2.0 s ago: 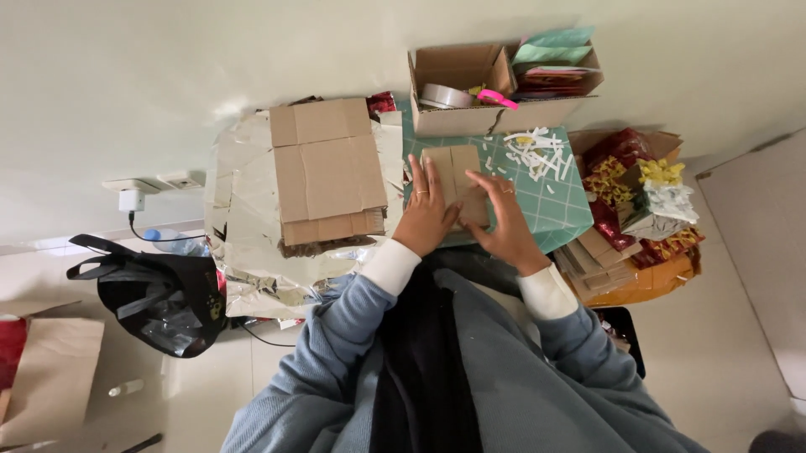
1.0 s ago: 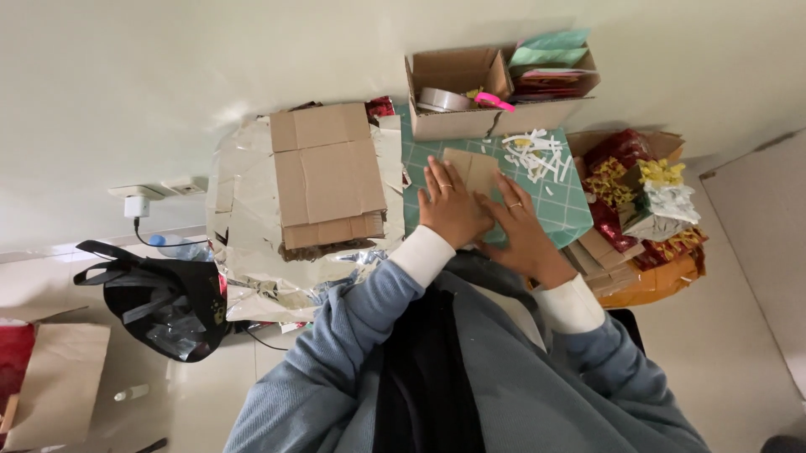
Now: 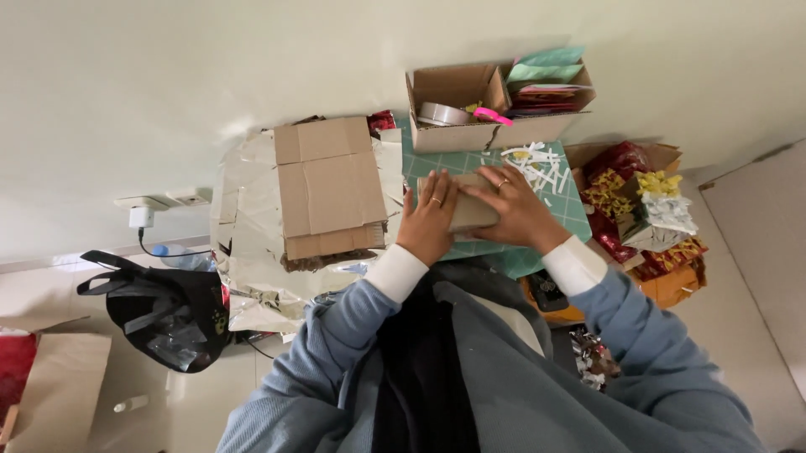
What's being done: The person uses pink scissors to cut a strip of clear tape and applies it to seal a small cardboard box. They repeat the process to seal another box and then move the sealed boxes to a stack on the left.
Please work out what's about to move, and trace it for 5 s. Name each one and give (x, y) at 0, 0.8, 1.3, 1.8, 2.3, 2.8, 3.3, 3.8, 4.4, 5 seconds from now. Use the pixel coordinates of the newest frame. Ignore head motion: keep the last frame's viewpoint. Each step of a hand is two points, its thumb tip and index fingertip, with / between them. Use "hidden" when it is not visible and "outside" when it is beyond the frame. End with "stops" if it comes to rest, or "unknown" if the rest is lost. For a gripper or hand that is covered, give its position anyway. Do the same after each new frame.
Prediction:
small cardboard box: (461, 205) (457, 199) (452, 196) (452, 187) stops
roll of clear tape: (443, 115) (443, 115) (443, 115) (443, 115) (443, 115) (443, 115) (453, 120) (454, 121) (452, 113) (454, 96)
pink scissors: (490, 115) (490, 115) (490, 115) (490, 115) (490, 115) (490, 115) (486, 118) (491, 127) (500, 135) (509, 121)
left hand: (447, 240)/(455, 185) (441, 211)/(463, 176) (449, 251)/(451, 190) (445, 235)/(450, 181) (461, 241)/(451, 182) (421, 120)/(425, 101) (433, 119)/(444, 95) (434, 124)/(441, 104) (437, 117)/(441, 92) (435, 99)/(446, 78)
right hand: (469, 237)/(462, 189) (451, 239)/(465, 193) (458, 250)/(460, 195) (468, 229)/(453, 195) (461, 231)/(458, 198) (501, 104)/(503, 106) (495, 104)/(499, 115) (497, 121)/(499, 122) (503, 147)/(509, 141) (512, 142)/(505, 122)

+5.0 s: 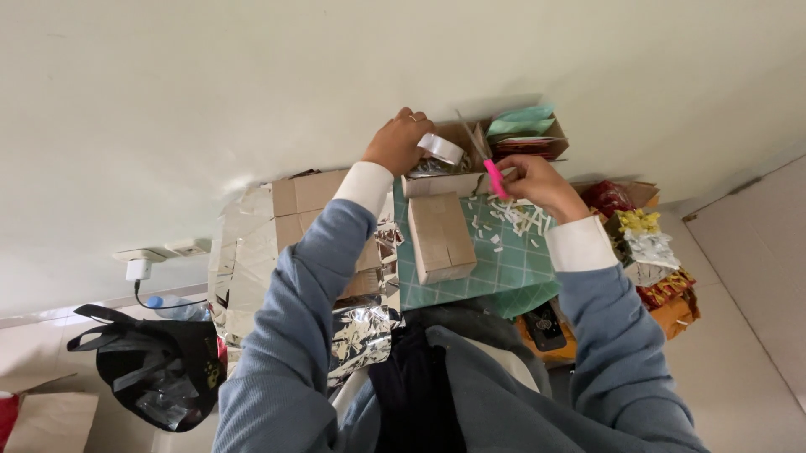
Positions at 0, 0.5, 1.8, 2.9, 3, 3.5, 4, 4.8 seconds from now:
roll of clear tape: (440, 150) (439, 172) (439, 242) (447, 238) (450, 239) (446, 244) (460, 295) (452, 320)
pink scissors: (491, 171) (484, 164) (491, 220) (489, 216) (495, 207) (478, 228) (501, 239) (510, 234)
left hand: (423, 152)/(432, 134) (439, 173)/(446, 148) (449, 239)/(467, 199) (471, 265)/(454, 207) (469, 265)/(454, 208) (470, 266)/(449, 218) (466, 259)/(459, 265) (477, 332)/(491, 275)
right hand: (495, 190)/(488, 172) (469, 189)/(475, 159) (460, 228)/(471, 215) (460, 218)/(473, 209) (463, 223)/(478, 200) (459, 221)/(470, 216) (471, 224)/(495, 219) (470, 258)/(483, 235)

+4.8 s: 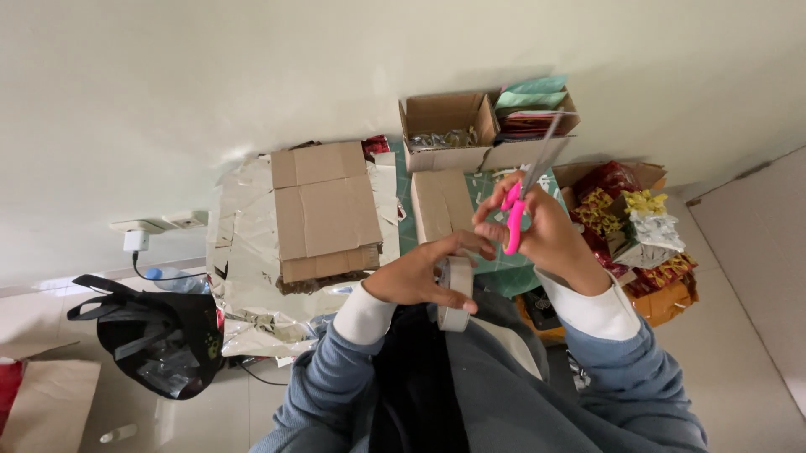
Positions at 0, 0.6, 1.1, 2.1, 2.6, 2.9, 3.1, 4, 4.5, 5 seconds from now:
roll of clear tape: (453, 293) (449, 287) (450, 296) (452, 307) (451, 295) (455, 258) (458, 241) (452, 130) (445, 136) (443, 141)
pink scissors: (518, 205) (519, 276) (516, 278) (519, 287) (525, 284) (508, 280) (516, 260) (488, 150) (473, 137) (463, 138)
strip of clear tape: hidden hidden hidden hidden (458, 243) (443, 211) (434, 200) hidden hidden hidden
left hand: (478, 306)/(494, 249) (464, 301)/(478, 225) (466, 306)/(482, 234) (465, 324)/(490, 251) (463, 311)/(479, 225) (472, 279)/(452, 189) (477, 258)/(431, 183) (480, 156)/(423, 108) (459, 148)/(416, 102) (460, 150)/(423, 108)
right hand: (473, 232)/(487, 208) (521, 324)/(490, 263) (532, 330)/(506, 287) (530, 319)/(509, 300) (531, 329)/(506, 302) (497, 325)/(488, 295) (482, 280)/(492, 264) (505, 165)/(506, 154) (488, 139)/(494, 134) (478, 138)/(479, 139)

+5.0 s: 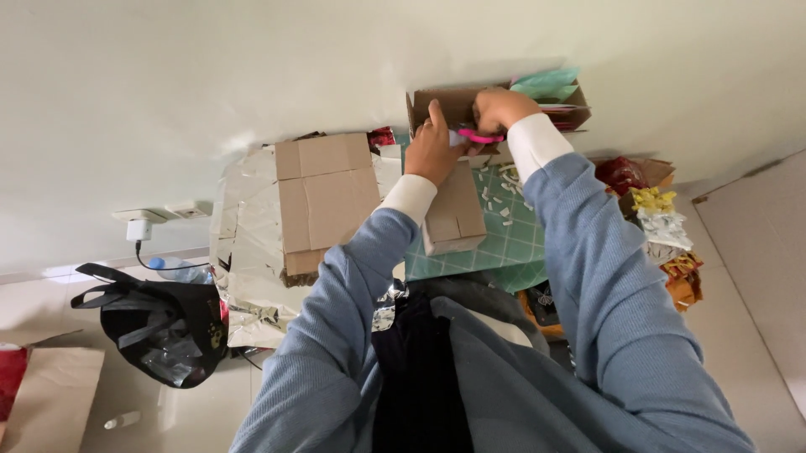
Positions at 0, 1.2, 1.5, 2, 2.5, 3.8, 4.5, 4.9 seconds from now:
strip of clear tape: hidden (467, 186) (466, 218) (463, 242) stops
left hand: (470, 146)/(433, 102) (465, 213)/(474, 191) (464, 246)/(466, 213) (472, 286)/(470, 218) (474, 265)/(470, 218) (469, 248)/(469, 219) stops
right hand: (490, 134)/(490, 135) (467, 181)/(468, 176) (475, 213)/(473, 209) (472, 233)/(474, 223) (466, 238)/(470, 231) (464, 234)/(467, 228) stops

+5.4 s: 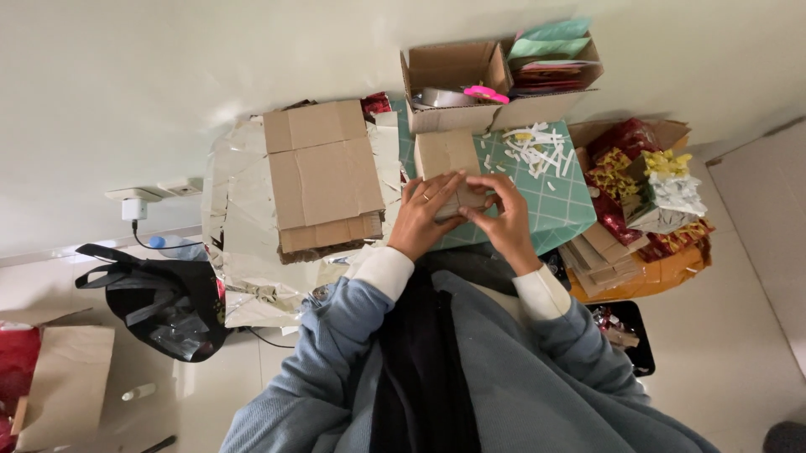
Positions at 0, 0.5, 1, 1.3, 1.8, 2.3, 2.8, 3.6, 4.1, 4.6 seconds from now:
left hand: (467, 218)/(463, 174) (466, 219)/(460, 167) (463, 205)/(455, 159) (457, 201)/(433, 154) (457, 195)/(432, 153) (448, 188)/(437, 156) (451, 190)/(442, 156) (457, 162)/(459, 125) (467, 158)/(462, 130) (468, 157)/(463, 132)
right hand: (457, 205)/(467, 179) (459, 207)/(473, 171) (460, 205)/(473, 169) (461, 205)/(469, 168) (466, 201)/(472, 166) (462, 191)/(472, 165) (461, 203)/(468, 179) (455, 211)/(458, 197) (461, 209)/(455, 211) (470, 214)/(461, 212)

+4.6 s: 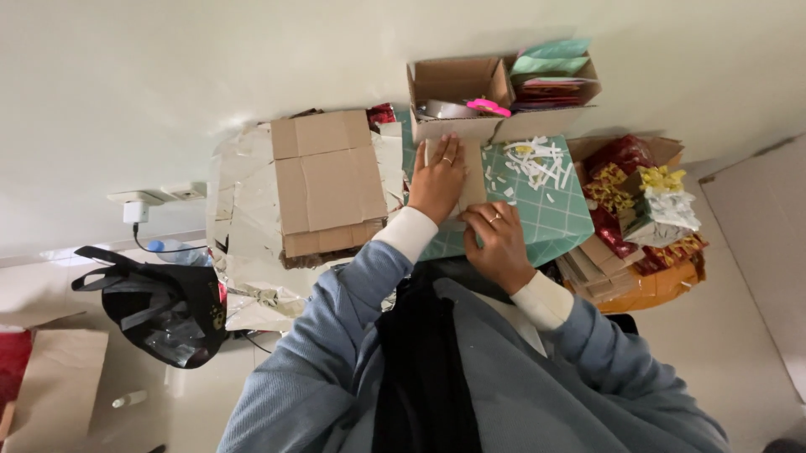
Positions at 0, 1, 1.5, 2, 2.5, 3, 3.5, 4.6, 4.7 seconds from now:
small cardboard box: (453, 181) (452, 180) (449, 181) (483, 175) (548, 169) (558, 165) (558, 165) (547, 169) (547, 169)
left hand: (467, 168)/(462, 143) (456, 175)/(458, 145) (451, 191)/(428, 149) (492, 197)/(466, 151) (559, 194)/(532, 147) (571, 186)/(542, 143) (570, 188)/(544, 145) (347, 226)/(292, 178) (345, 233)/(292, 180)
right hand: (468, 222)/(460, 220) (461, 223)/(461, 215) (447, 225)/(456, 178) (480, 221)/(495, 172) (544, 211)/(561, 164) (555, 206)/(571, 158) (557, 205)/(570, 160) (351, 222)/(358, 180) (347, 225)/(353, 179)

